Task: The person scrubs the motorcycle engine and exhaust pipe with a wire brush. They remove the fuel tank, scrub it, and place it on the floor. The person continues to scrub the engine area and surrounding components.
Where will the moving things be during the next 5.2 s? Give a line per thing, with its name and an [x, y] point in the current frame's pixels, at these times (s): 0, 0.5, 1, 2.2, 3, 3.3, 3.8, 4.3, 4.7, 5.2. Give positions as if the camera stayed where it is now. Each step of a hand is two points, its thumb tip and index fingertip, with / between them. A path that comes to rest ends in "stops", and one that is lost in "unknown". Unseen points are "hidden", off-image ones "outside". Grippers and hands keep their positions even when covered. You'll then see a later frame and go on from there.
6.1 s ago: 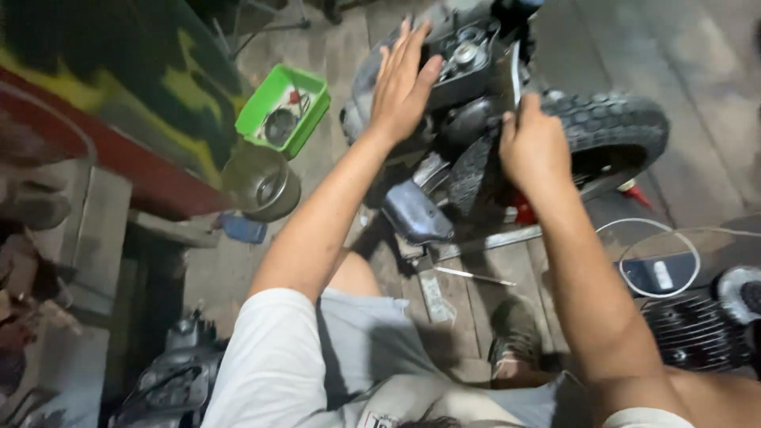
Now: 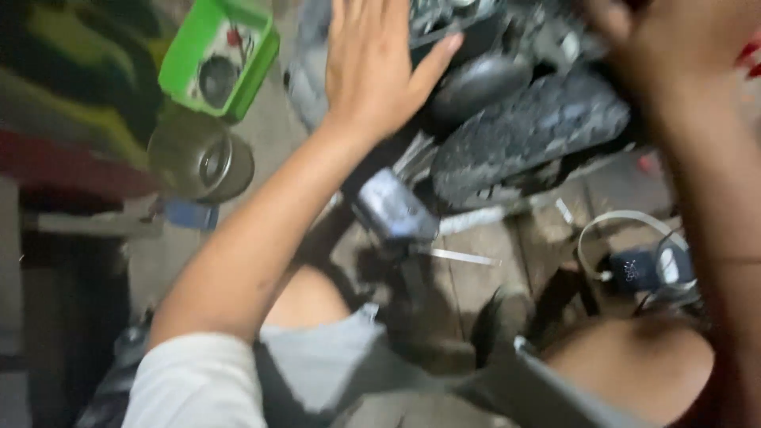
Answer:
wire brush with red handle: [747, 53] outside outside outside outside outside outside outside outside outside
right hand: [590, 11]/[668, 37] outside/[648, 8] outside/[646, 11] outside/[655, 21] [583, 3]/[644, 10] outside/[651, 18] [570, 0]/[647, 19] [577, 4]/outside [576, 4]/outside outside

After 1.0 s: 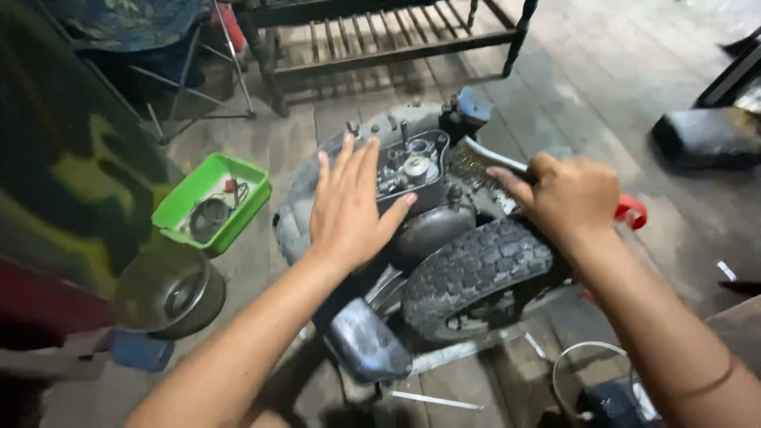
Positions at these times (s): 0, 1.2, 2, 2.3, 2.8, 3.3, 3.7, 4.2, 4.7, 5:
wire brush with red handle: [537, 176] [535, 182] [536, 179] [533, 180] [535, 180] [539, 171] [538, 164] stops
right hand: [489, 179]/[539, 192] [486, 180]/[548, 198] [495, 186]/[538, 191] [491, 183]/[544, 196] [487, 184]/[543, 197] [492, 186]/[543, 181] [492, 186]/[548, 174] [488, 183]/[537, 162] stops

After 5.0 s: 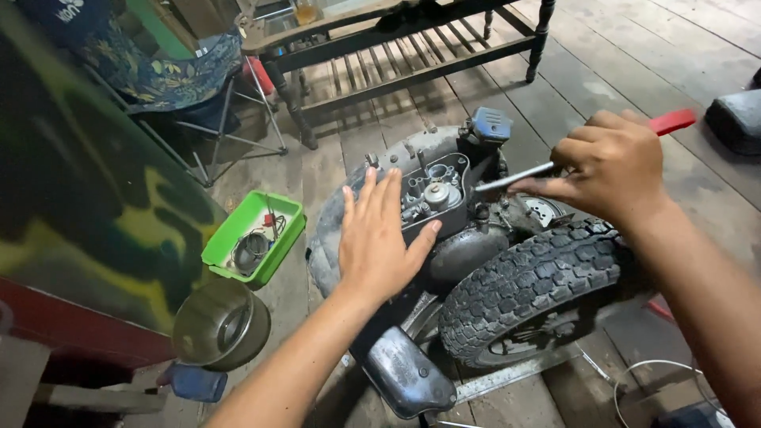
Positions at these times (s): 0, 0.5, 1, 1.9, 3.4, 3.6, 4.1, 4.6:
wire brush with red handle: [564, 165] [554, 169] [559, 167] [563, 161] [560, 163] [553, 168] [554, 155] [534, 158]
right hand: [510, 194]/[566, 169] [510, 200]/[553, 171] [510, 199]/[558, 172] [516, 190]/[563, 165] [517, 196]/[563, 176] [513, 196]/[556, 176] [537, 173]/[537, 146] [526, 176]/[519, 182]

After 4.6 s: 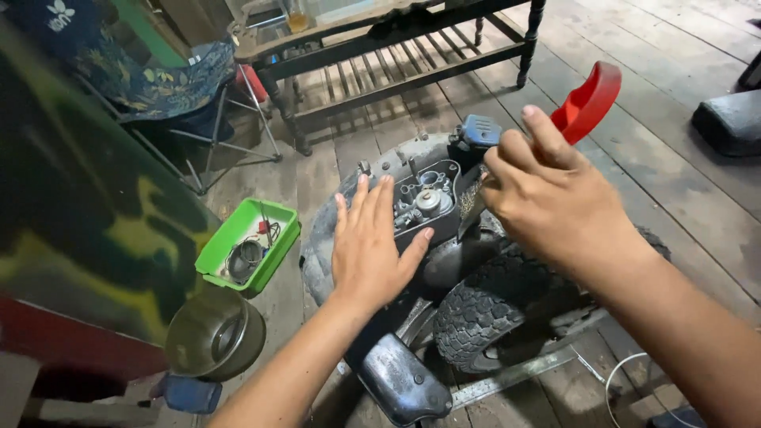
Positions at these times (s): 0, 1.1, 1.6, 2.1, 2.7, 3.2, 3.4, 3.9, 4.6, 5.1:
wire brush with red handle: [523, 166] [553, 158] [531, 207] [566, 170] [562, 178] [578, 178] [553, 190] [576, 181] [540, 166] [557, 155]
right hand: [515, 184]/[509, 190] [531, 160]/[534, 168] [512, 209]/[521, 229] [551, 174]/[550, 151] [568, 176]/[552, 184] [577, 180]/[575, 187] [552, 191]/[550, 193] [562, 194]/[573, 186] [517, 179]/[528, 172] [513, 166]/[548, 158]

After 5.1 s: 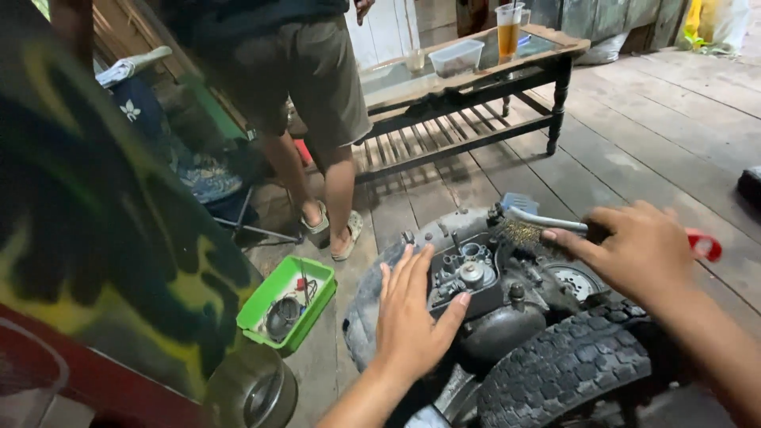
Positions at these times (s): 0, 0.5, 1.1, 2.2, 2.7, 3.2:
wire brush with red handle: [594, 229] [585, 241] [580, 200] [508, 170] [501, 184] [515, 186]
left hand: [463, 294]/[433, 249] [423, 241]/[423, 222] [405, 233]/[404, 228] [454, 231]/[445, 218] [450, 218]/[440, 226] [450, 223]/[447, 216]
right hand: [550, 239]/[585, 230] [541, 243]/[579, 253] [533, 201]/[567, 200] [477, 171]/[505, 173] [469, 181]/[496, 186] [478, 180]/[506, 189]

